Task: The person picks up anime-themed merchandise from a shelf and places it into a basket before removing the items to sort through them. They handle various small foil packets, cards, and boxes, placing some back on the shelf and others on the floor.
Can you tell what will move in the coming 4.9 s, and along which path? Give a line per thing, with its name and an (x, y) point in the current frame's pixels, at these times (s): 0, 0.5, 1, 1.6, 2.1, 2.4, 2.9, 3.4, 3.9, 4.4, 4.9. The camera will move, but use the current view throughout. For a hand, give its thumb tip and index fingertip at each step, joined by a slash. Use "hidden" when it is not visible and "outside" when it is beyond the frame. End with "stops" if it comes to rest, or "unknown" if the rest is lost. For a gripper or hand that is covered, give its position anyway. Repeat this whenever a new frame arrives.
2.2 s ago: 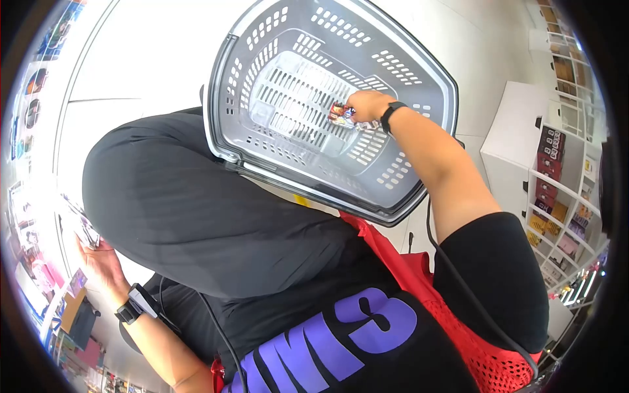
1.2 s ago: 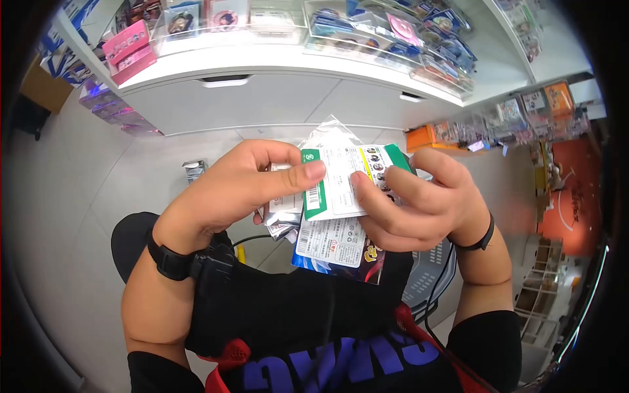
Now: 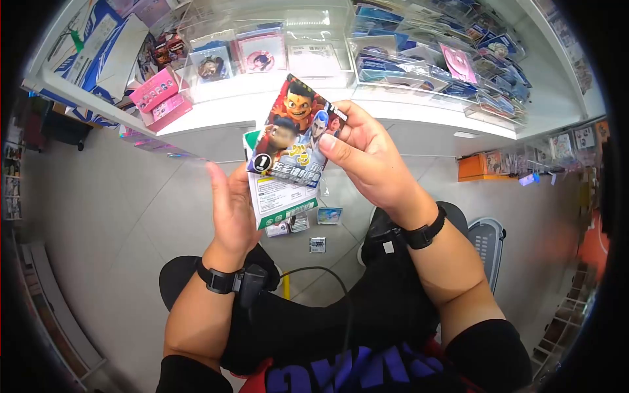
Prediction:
red and blue cartoon foil packet: (297, 133) (311, 116) (307, 119) (331, 129) (296, 146) (288, 156) (344, 98) (315, 124) (325, 116) (329, 131) (333, 129)
green and white Wind Breaker packet: (282, 196) (290, 173) (281, 168) (281, 142) (287, 187) (282, 121) (364, 71) (312, 85) (338, 79) (320, 97) hidden
stack of assorted merchandise packets: (277, 205) (331, 186) (326, 178) (280, 191) (283, 193) (289, 192) (281, 139) (268, 143) (268, 144) (285, 153) (298, 135)
left hand: (203, 161)/(276, 143) (265, 142)/(312, 136) (256, 142)/(302, 138) (263, 141)/(286, 147) (260, 152)/(285, 152) (277, 156)/(280, 134) (284, 154)/(277, 146) (273, 156)/(265, 139) (267, 154)/(262, 142) (271, 161)/(257, 131) (288, 157)/(251, 108)
right hand: (323, 138)/(314, 112) (333, 125)/(326, 108) (326, 132)/(329, 114) (348, 121)/(334, 99) (308, 145)/(315, 141) (299, 162)/(309, 152) (367, 93)/(348, 81) (328, 123)/(318, 97) (341, 111)/(332, 87) (322, 132)/(320, 105) (296, 159)/(303, 112)

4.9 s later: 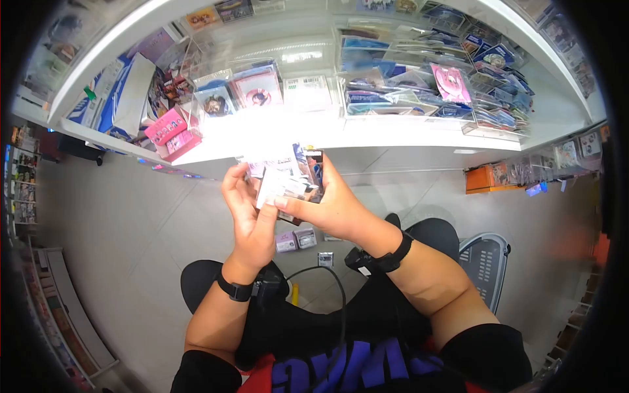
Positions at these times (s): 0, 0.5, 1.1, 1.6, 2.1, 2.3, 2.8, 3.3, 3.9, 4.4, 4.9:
stack of assorted merchandise packets: (283, 179) (395, 92) (402, 75) (358, 51) (327, 50) (305, 66) (294, 79) (304, 83) (307, 86) (306, 84) (301, 86)
flat white box: (307, 93) (313, 93) (313, 85) (301, 71) (295, 62) (297, 62) (303, 61) (307, 64) (311, 67) (321, 63) (319, 64)
left hand: (274, 200)/(244, 158) (299, 100)/(286, 89) (297, 63)/(297, 78) (292, 77)/(289, 49) (294, 67)/(283, 47) (284, 73)/(288, 56) (300, 102)/(287, 75) (302, 100)/(289, 75) (287, 98)/(287, 57) (301, 87)/(315, 49) (310, 55)/(303, 53)
right hand: (280, 201)/(291, 154) (399, 105)/(399, 84) (405, 90)/(407, 69) (352, 68)/(372, 45) (324, 68)/(342, 41) (306, 83)/(322, 54) (301, 96)/(312, 62) (339, 85)/(343, 49) (317, 129)/(329, 96) (304, 113)/(324, 85) (303, 108)/(330, 78)

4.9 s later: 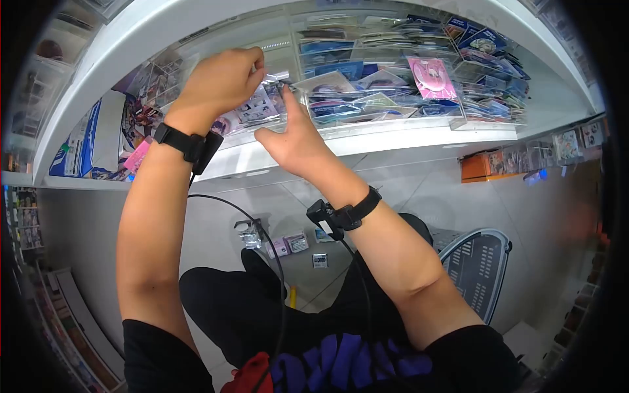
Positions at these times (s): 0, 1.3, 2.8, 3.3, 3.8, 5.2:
flat white box: (274, 78) (242, 84) hidden hidden hidden hidden
small square silver packet: (319, 260) (319, 260) (319, 260) (319, 260) hidden (329, 251)
left hand: (261, 72)/(255, 69) (191, 137)/(187, 114) outside (314, 248)/(313, 244) (323, 260)/(326, 255) (324, 245)/(321, 240)
right hand: (260, 132)/(291, 90) (271, 157)/(272, 114) (478, 340)/(482, 320) (331, 297)/(296, 273) (320, 223)/(328, 213) (341, 226)/(338, 222)

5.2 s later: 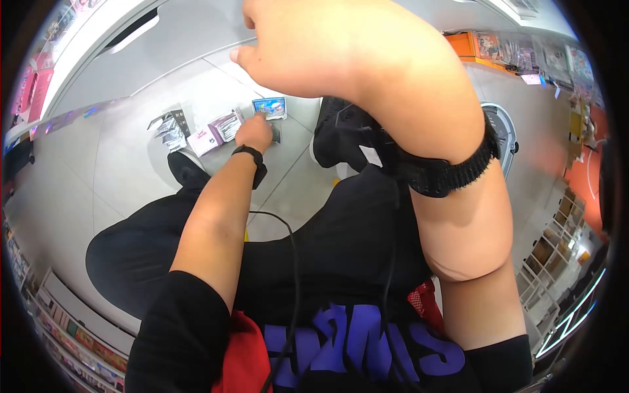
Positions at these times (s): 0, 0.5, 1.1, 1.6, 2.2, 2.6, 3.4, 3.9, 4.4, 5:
small blue box: (269, 108) (269, 108) (269, 108) (268, 108) (275, 111) (238, 64) hidden hidden hidden hidden
small square silver packet: (274, 134) (278, 141) (283, 151) hidden hidden hidden (102, 207) hidden hidden hidden
left hand: (266, 126)/(262, 121) (263, 123)/(261, 121) (277, 137)/(282, 137) (271, 119)/(258, 113) (277, 119)/(256, 110) (242, 93)/(227, 81) (44, 113)/(101, 65) unknown
right hand: (265, 39)/(259, 36) (255, 44)/(253, 40) (279, 47)/(281, 43) (315, 60)/(318, 53) (318, 51)/(328, 49) (265, 87)/(252, 9) unknown

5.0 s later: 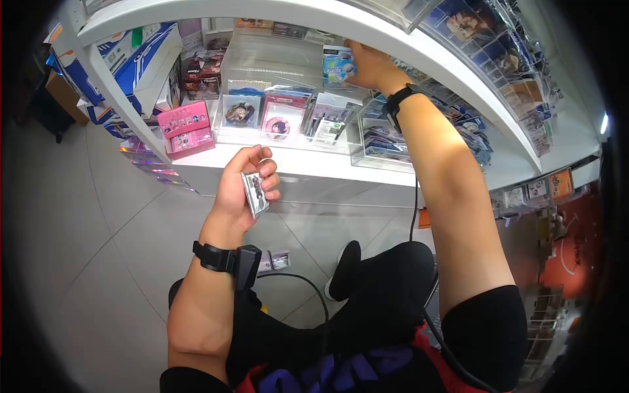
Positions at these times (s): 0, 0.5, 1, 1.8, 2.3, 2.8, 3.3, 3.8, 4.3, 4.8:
small square silver packet: (255, 194) (260, 182) (279, 137) (310, 48) (308, 57) hidden hidden hidden hidden hidden
lilac box of packets: (280, 260) (280, 260) (280, 260) (280, 260) (280, 260) (280, 260) (280, 260) (277, 254) (279, 150) (269, 49)
left hand: (255, 148)/(266, 153) (251, 139)/(268, 141) (253, 140)/(268, 129) (265, 150)/(254, 131) (275, 157)/(267, 140) (242, 142)/(245, 136) (211, 176)/(207, 186) (220, 179)/(212, 183) (224, 175)/(220, 178) (230, 180)/(225, 180)
right hand: (348, 83)/(347, 48) (293, 141)/(289, 119) (282, 157)/(266, 119) (315, 50)/(315, 35) (317, 57)/(315, 51) (293, 61)/(298, 52) (283, 264)/(272, 242) (284, 255)/(277, 243) (295, 176)/(282, 112) (279, 46)/(273, 14)

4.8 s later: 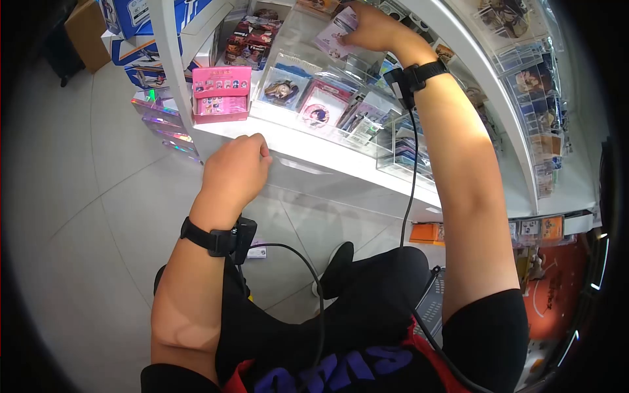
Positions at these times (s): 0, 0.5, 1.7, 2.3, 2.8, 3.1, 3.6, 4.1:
lilac box of packets: (337, 34) (333, 46) (332, 58) (332, 58) (332, 58) (332, 58) hidden hidden
pink and lilac box: (258, 251) (258, 251) (274, 223) (311, 12) (313, 35) (314, 37) hidden hidden
left hand: (265, 159)/(258, 157) (256, 156)/(252, 156) (232, 162)/(221, 156) (248, 163)/(235, 157) (249, 168)/(236, 159) (246, 167)/(233, 156) (185, 180)/(184, 175) (185, 185)/(182, 175)
right hand: (350, 35)/(351, 2) (345, 45)/(342, 12) (290, 228)/(282, 206) (323, 20)/outside (330, 35)/(325, 11) (350, 52)/(353, 37) (250, 229)/(245, 211) (231, 229)/(229, 207)

